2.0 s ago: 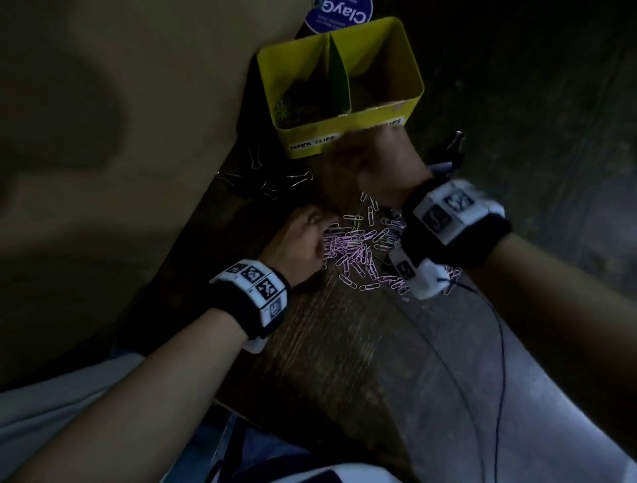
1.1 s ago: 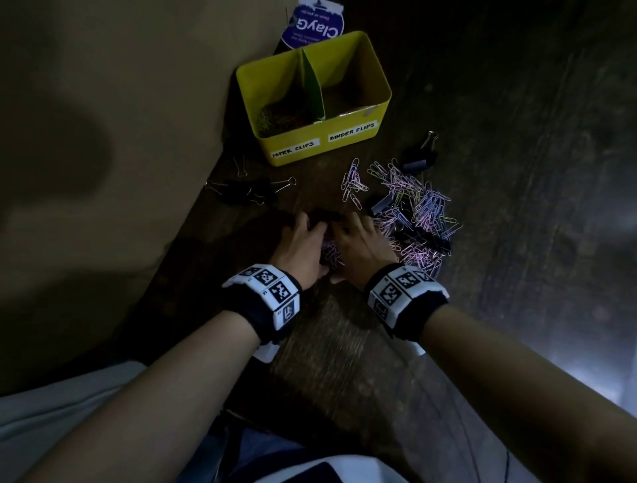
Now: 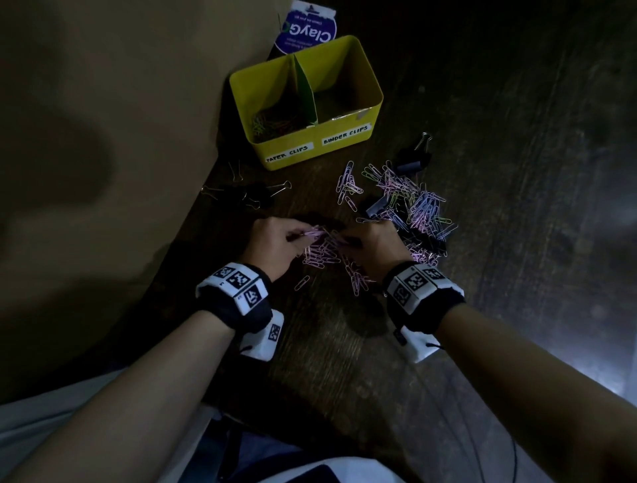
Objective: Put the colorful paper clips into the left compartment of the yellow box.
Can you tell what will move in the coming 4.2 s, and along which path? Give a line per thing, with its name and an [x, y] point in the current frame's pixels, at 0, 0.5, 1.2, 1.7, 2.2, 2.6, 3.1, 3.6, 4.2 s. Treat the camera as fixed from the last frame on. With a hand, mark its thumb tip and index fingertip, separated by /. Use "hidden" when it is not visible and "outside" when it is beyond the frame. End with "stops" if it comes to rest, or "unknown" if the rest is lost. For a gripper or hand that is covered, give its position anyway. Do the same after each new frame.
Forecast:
bunch of pink paper clips: [314, 234] [273, 117] hidden hidden hidden hidden hidden hidden hidden
bunch of pink paper clips: [338, 239] [341, 206] [293, 80] hidden hidden hidden hidden hidden hidden
left hand: [312, 237]/[313, 227] [278, 123]/[276, 114] [253, 121]/[266, 111] [314, 248]/[323, 242] [320, 273]/[324, 274] [328, 253]/[330, 253] [338, 274]/[336, 274] [400, 319]/[418, 305] [325, 255]/[340, 234]
right hand: [341, 245]/[336, 234] [341, 220]/[345, 203] [293, 84]/[304, 83] [272, 121]/[284, 102] [281, 99]/[285, 91] [348, 161]/[343, 149] [377, 278]/[367, 257] [406, 244]/[399, 218] [398, 257]/[393, 229]

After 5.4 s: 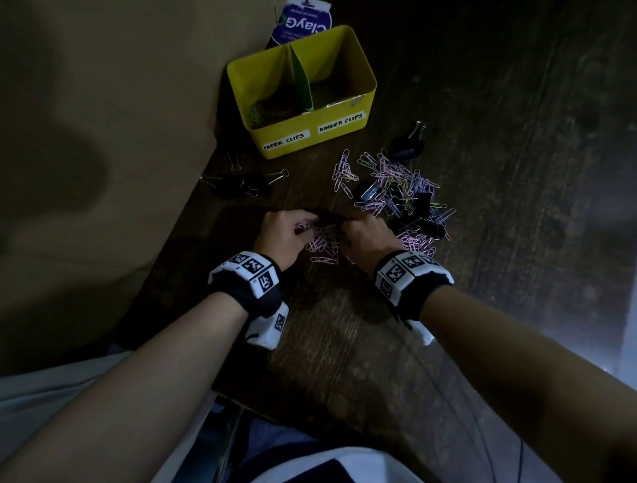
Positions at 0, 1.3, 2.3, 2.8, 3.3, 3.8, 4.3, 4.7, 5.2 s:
bunch of pink paper clips: [307, 230] [248, 100] hidden hidden hidden hidden hidden hidden hidden
bunch of pink paper clips: [335, 236] [275, 70] hidden hidden hidden hidden hidden hidden hidden
bunch of pink paper clips: hidden [325, 236] [338, 238] [337, 247] [329, 259] [326, 262] [328, 255] [319, 252] [267, 112]
bunch of pink and yellow paper clips: hidden hidden hidden hidden [345, 259] [338, 261] [339, 253] [337, 242] [357, 202]
left hand: [314, 230]/[317, 215] [256, 103]/[259, 91] [332, 228]/[345, 215] [335, 235]/[347, 220] [325, 266]/[329, 235] [323, 257]/[324, 252] [320, 250]/[323, 245] [322, 254]/[321, 247] [278, 128]/[277, 117]
right hand: [342, 235]/[342, 230] [273, 71]/[283, 60] [373, 214]/[372, 183] [347, 273]/[355, 243] [340, 270]/[337, 235] [342, 261]/[344, 256] [337, 259]/[341, 248] [341, 252]/[343, 248] [347, 215]/[352, 225]

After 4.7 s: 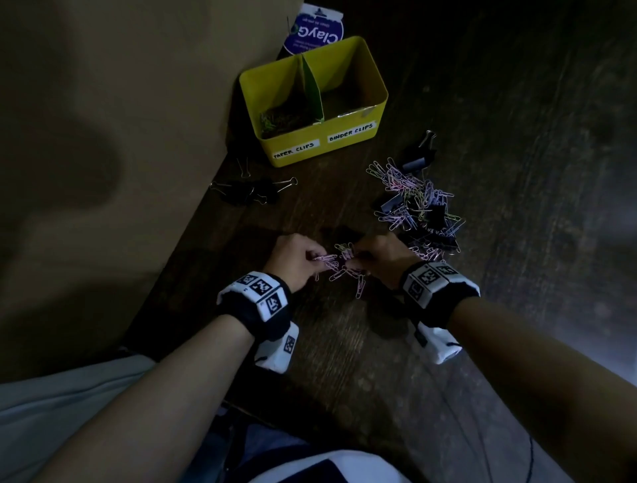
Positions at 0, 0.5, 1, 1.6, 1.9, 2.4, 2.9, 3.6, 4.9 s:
bunch of pink paper clips: [326, 262] [279, 125] hidden hidden hidden hidden hidden hidden hidden
bunch of pink and yellow paper clips: [344, 252] [366, 214] [328, 120] hidden hidden hidden hidden hidden hidden
left hand: [329, 263]/[328, 256] [289, 140]/[288, 129] [287, 121]/[296, 107] [276, 171]/[282, 169] [317, 213]/[323, 210] [338, 276]/[336, 255] [339, 275]/[339, 271] [335, 288]/[340, 273] [276, 124]/[284, 115]
right hand: [348, 262]/[351, 258] [356, 226]/[360, 236] [316, 131]/[323, 144] [288, 117]/[302, 94] [304, 111]/[302, 103] [361, 295]/[343, 253] [359, 285]/[359, 277] [361, 274]/[356, 271] [303, 89]/[305, 80]

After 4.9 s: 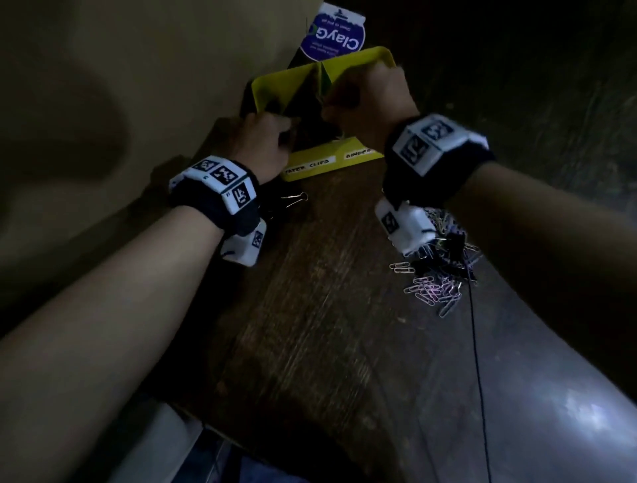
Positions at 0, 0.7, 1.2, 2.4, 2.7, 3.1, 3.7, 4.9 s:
bunch of black binder clips: hidden hidden hidden [399, 207] [390, 201] [383, 213] [392, 227] [394, 224]
bunch of black binder clips: hidden hidden hidden [435, 234] [445, 230] [472, 223] [432, 238] [464, 236]
left hand: [290, 137]/[299, 127] [321, 145]/[321, 145] [444, 288]/[440, 262] [407, 214]/[408, 210] [407, 202]/[400, 204] [395, 221]/[403, 209] [397, 217]/[401, 205] [401, 213]/[400, 220]
right hand: [326, 103]/[328, 93] [371, 109]/[366, 98] [451, 251]/[450, 235] [418, 242]/[418, 223] [425, 235]/[424, 227] [441, 220]/[442, 220] [407, 237]/[404, 229] [442, 231]/[444, 237]

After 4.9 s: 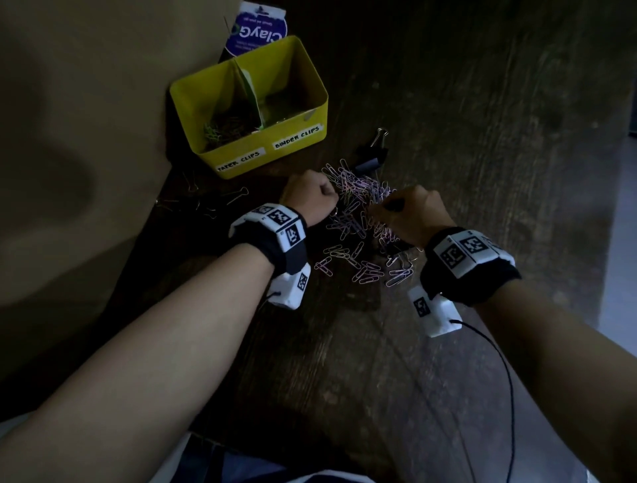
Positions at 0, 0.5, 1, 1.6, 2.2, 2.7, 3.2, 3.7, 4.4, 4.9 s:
pile of colorful paper clips: [360, 224] [360, 224] [360, 224] [360, 224] [360, 224] [360, 224] [360, 224] [367, 216] [362, 226] [351, 243]
bunch of black binder clips: [331, 204] [322, 198] [307, 190] [357, 133] [352, 132] stops
bunch of black binder clips: [392, 205] [422, 172] [414, 156] [423, 161] stops
black binder clip: [396, 249] [396, 249] [396, 249] [404, 249] [411, 249] [425, 196] [445, 189] [437, 186] stops
blue-black binder clip: [368, 161] [368, 161] [368, 161] [368, 161] [366, 159] [361, 173] [367, 169] [374, 143] [389, 163] [389, 163]
left hand: [334, 193]/[336, 200] [332, 200]/[328, 198] [321, 192]/[323, 173] [360, 123]/[354, 116] [349, 174]/[365, 168] [348, 215]/[372, 203] [367, 169]/[366, 161] [369, 142]/[368, 134] [362, 202]/[360, 174] [365, 219]/[378, 197]
right hand: [374, 204]/[379, 210] [413, 169]/[415, 173] [419, 165]/[417, 141] [382, 213]/[388, 176] [395, 257]/[403, 240] [441, 182]/[436, 187] [444, 187]/[437, 180] [372, 236]/[387, 197] [349, 267]/[375, 230] [350, 262]/[376, 216]

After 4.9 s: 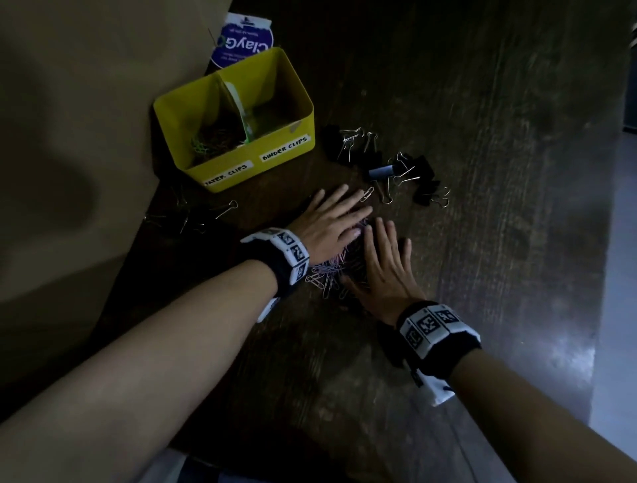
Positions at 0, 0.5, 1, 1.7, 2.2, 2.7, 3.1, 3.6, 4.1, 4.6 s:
pile of colorful paper clips: [338, 259] [322, 275] [309, 272] [309, 272] [282, 277] [273, 284] stops
small bunch of colorful paper clips: hidden hidden hidden hidden hidden [249, 264] [211, 202] hidden hidden hidden
bunch of pink and blue paper clips: hidden hidden hidden hidden hidden [303, 260] [281, 234] [207, 132] hidden hidden
left hand: [357, 230]/[369, 206] [343, 213]/[349, 189] [309, 226]/[309, 196] [305, 257]/[301, 224] [273, 276]/[279, 249] [252, 266]/[253, 256] [215, 212]/[213, 189] [208, 144]/[212, 133] [213, 201]/[218, 199] [308, 249]/[323, 227]
right hand: [342, 274]/[368, 226] [336, 238]/[360, 192] [330, 246]/[344, 204] [321, 283]/[359, 243] [299, 285]/[301, 258] [301, 260]/[299, 257] [298, 247]/[300, 237] [215, 147]/[215, 140] [210, 136]/[223, 116] [317, 224]/[320, 215]

